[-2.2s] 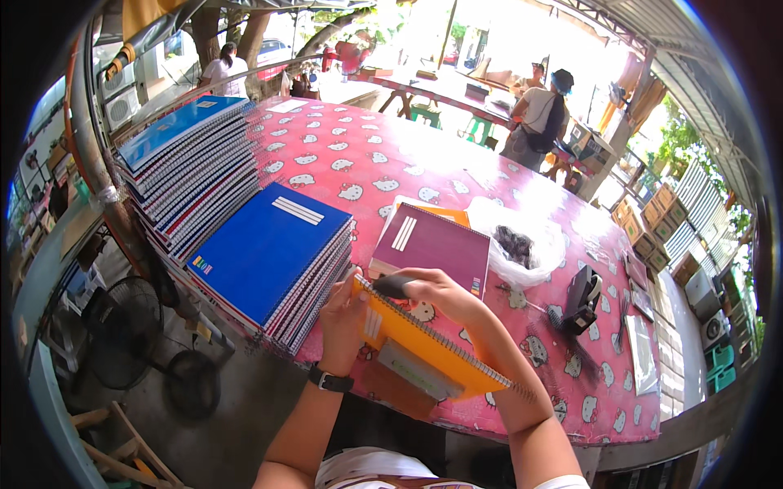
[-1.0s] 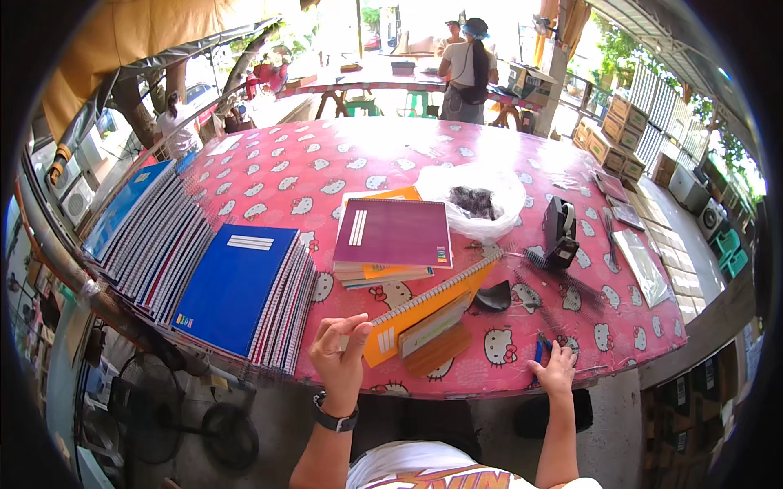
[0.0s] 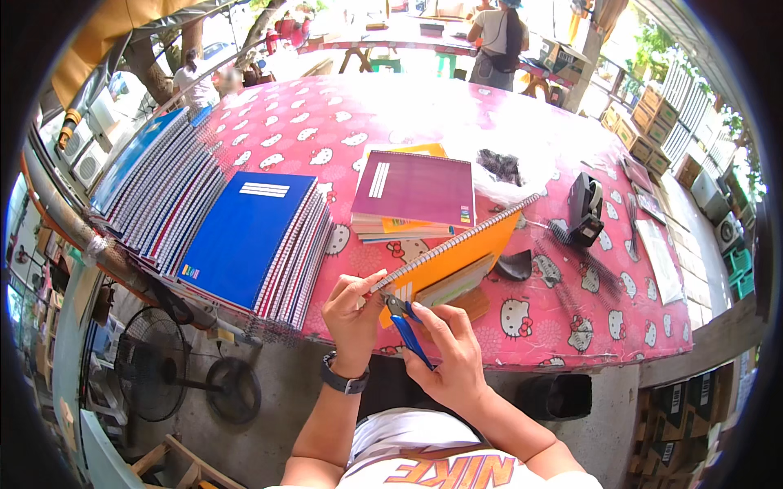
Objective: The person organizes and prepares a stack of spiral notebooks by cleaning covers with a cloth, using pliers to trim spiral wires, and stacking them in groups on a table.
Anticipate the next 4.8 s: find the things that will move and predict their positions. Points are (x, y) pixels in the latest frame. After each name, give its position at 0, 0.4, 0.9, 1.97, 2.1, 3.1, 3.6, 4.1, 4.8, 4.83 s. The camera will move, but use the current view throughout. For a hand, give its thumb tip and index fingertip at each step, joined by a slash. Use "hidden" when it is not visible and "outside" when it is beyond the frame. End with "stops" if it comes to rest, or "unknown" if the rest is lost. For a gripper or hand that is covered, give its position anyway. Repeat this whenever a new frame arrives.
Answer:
orange spiral notebook: (450, 260) (457, 259) (422, 247) (245, 235) stops
blue-handled pliers: (407, 326) (420, 340) (532, 307) (531, 309) (528, 311) (556, 307) (584, 302) stops
purple notebook: (414, 188) (414, 188) (414, 188) (414, 188) (414, 188) (416, 177) (445, 201) (438, 220) (428, 266) (429, 267)
left hand: (388, 291)/(381, 270) (391, 294)/(385, 278) (339, 258)/(342, 252) (290, 274)/(270, 232) (290, 274)/(274, 234) (404, 276)/(391, 232) (359, 220)/(351, 194) (357, 225)/(348, 215) (368, 268)/(336, 221) (357, 268)/(325, 227)
right hand: (409, 354)/(419, 307) (426, 350)/(408, 326) (530, 315)/(544, 297) (521, 323)/(541, 300) (520, 323)/(539, 300) (458, 189)/(459, 186) (524, 264)/(527, 247) (514, 266)/(516, 255) (488, 291)/(509, 256) (487, 293)/(510, 256)

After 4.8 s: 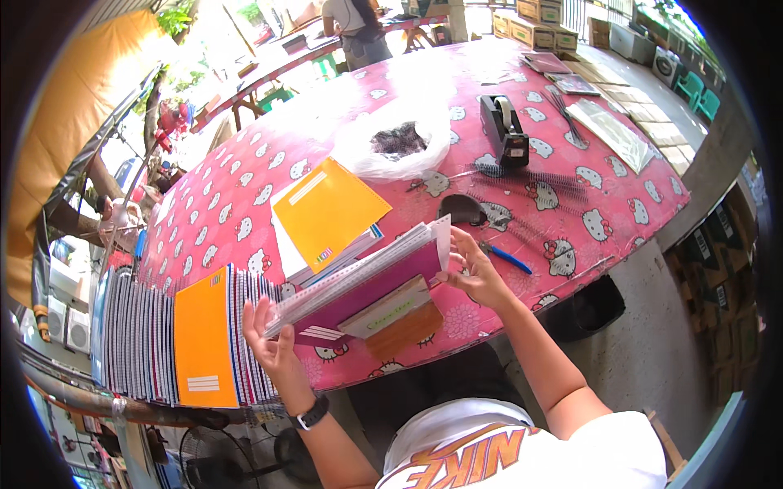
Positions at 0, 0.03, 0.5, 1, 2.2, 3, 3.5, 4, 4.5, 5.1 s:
purple notebook: (361, 287) (363, 288) (372, 287) (376, 285) (377, 300) (375, 297) (372, 306) (379, 308) (365, 306) (347, 315)
left hand: (302, 324)/(261, 296) (295, 328)/(257, 305) (317, 323)/(275, 303) (309, 329)/(283, 319) (313, 350)/(294, 345) (391, 362)/(389, 348) (313, 347)/(281, 327) (314, 365)/(305, 356) (325, 375)/(322, 387) (306, 356)/(305, 352)
right hand: (436, 276)/(441, 229) (435, 278)/(441, 230) (430, 285)/(442, 232) (443, 278)/(453, 237) (465, 258)/(458, 239) (450, 227)/(446, 225) (448, 238)/(450, 234) (454, 238)/(450, 235) (447, 235)/(442, 234) (472, 249)/(470, 242)

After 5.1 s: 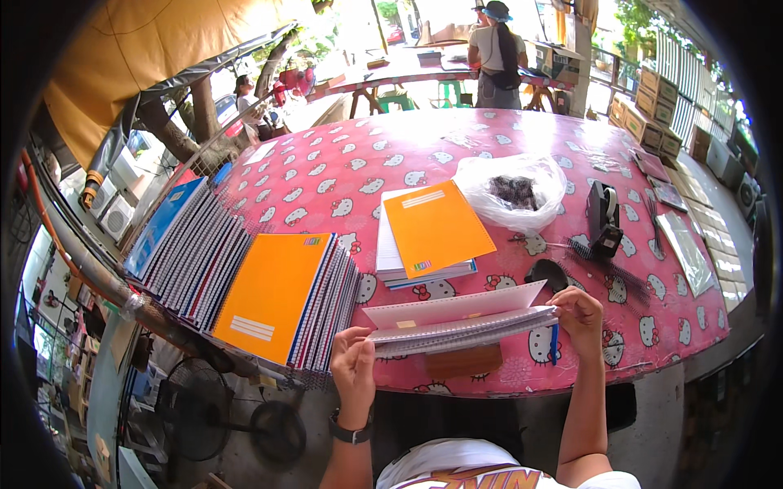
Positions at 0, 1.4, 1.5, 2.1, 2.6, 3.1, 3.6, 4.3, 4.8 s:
purple notebook: (459, 324) (461, 331) (460, 331) (461, 330) (457, 321) (460, 319) (459, 314) (457, 304) (459, 313)
left hand: (378, 347)/(375, 344) (406, 372)/(386, 326) (406, 372)/(386, 326) (392, 354)/(371, 328) (397, 328)/(370, 286) (397, 321)/(378, 285) (411, 322)/(390, 281) (406, 289)/(389, 263) (402, 301)/(376, 268)
right hand: (554, 310)/(556, 304) (550, 331)/(551, 322) (550, 328)/(551, 319) (540, 294)/(549, 292) (546, 304)/(552, 299) (548, 309)/(554, 301) (550, 304)/(557, 299) (553, 301)/(553, 294) (542, 316)/(536, 293)

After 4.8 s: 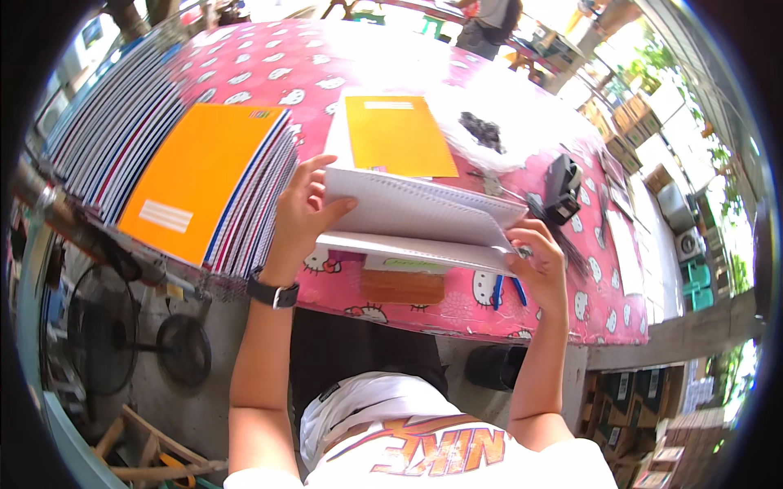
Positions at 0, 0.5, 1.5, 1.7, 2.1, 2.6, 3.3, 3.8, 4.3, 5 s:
purple notebook: (422, 230) (416, 232) (413, 246) (413, 248) (411, 251) (411, 247) (408, 243) (404, 248) (403, 252) (410, 241)
lined sheet of paper: hidden (424, 227) (422, 246) (422, 250) (423, 256) (418, 260) (412, 260) (411, 267) (410, 264) (413, 244)
left hand: (356, 202)/(333, 158) (340, 218)/(327, 187) (318, 255)/(303, 256) (317, 257)/(302, 259) (316, 259)/(303, 260) (312, 265)/(301, 264) (377, 305)/(390, 297) (450, 333)/(473, 301) (444, 335)/(463, 303) (386, 287)/(402, 250)
right hand: (507, 256)/(508, 230) (499, 247)/(505, 200) (516, 231)/(514, 229) (518, 233)/(513, 232) (508, 243)/(503, 242) (502, 252)/(498, 243) (493, 265)/(497, 257) (488, 283)/(493, 273) (489, 277)/(492, 267) (487, 259)/(495, 255)

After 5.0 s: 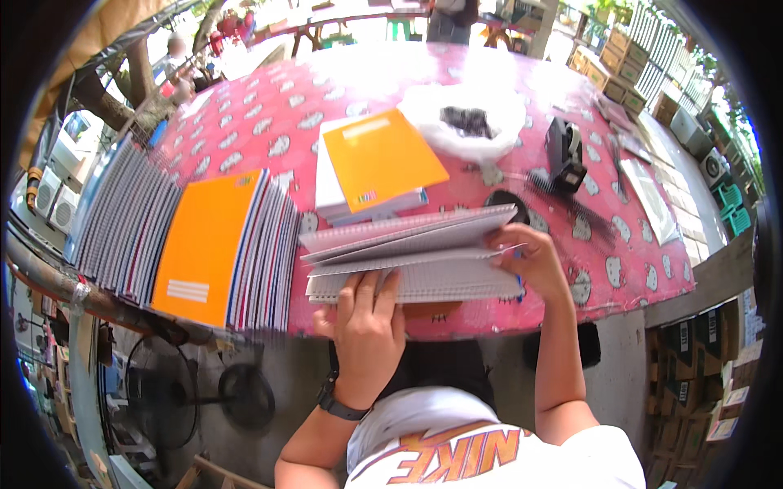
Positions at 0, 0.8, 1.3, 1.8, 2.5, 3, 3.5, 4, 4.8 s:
purple notebook: (411, 257) (435, 239) (414, 252) (414, 252) (414, 252) (414, 252) (407, 253) (401, 247) (395, 267)
lined sheet of paper: (414, 259) (613, 209) (593, 304) (583, 313) (604, 353) (610, 366) hidden hidden hidden
left hand: (390, 310)/(395, 273) (382, 253)/(367, 204) (578, 362)/(602, 301) (567, 330)/(565, 295) (534, 343)/(548, 299) (464, 354)/(473, 325) (335, 294)/(268, 280) (312, 251)/(291, 238) (300, 241)/(291, 219)
right hand: (492, 254)/(499, 248) (635, 243)/(637, 238) (613, 305)/(609, 300) (596, 317)/(578, 300) (549, 317)/(536, 320) (635, 361)/(623, 365) (592, 298)/(592, 280) (470, 251)/(492, 214) (602, 188)/(604, 151)

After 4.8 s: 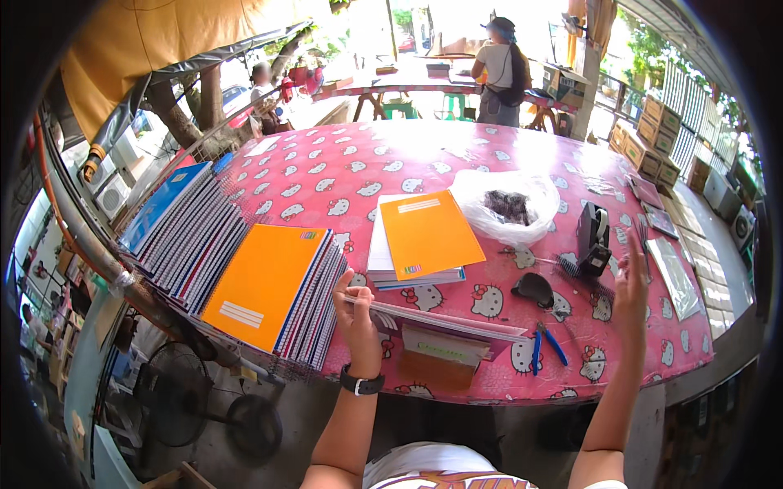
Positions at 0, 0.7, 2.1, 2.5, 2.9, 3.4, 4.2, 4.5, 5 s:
black rubber pad: (533, 290) (533, 290) (533, 290) (537, 271) (523, 304) (514, 297) (546, 325) (510, 308) (499, 303)
purple notebook: (434, 330) (438, 318) (432, 323) (433, 311) (435, 311) (429, 311) (437, 315) stops
black spiral wire coil: (573, 336) (558, 335) (546, 361) (559, 341) (560, 349) (561, 342) (566, 347) (559, 334) (555, 337)
wooden notebook stand: (439, 361) (439, 361) (439, 361) (426, 347) (443, 365) stops
left hand: (360, 294)/(355, 275) (512, 329)/(505, 277) (520, 343)/(521, 332) (523, 337)/(526, 324) (526, 340)/(525, 326) (530, 335)/(521, 325) (498, 333)/(479, 318) (493, 324)/(473, 309) (479, 323)/(454, 306)
right hand: (622, 272)/(626, 238) (571, 340)/(569, 315) (565, 274)/(562, 258) (543, 278)/(549, 259) (527, 321)/(531, 296) (514, 313)/(523, 295) (568, 315)/(528, 315) (534, 309)/(512, 308) (509, 305)/(496, 301)

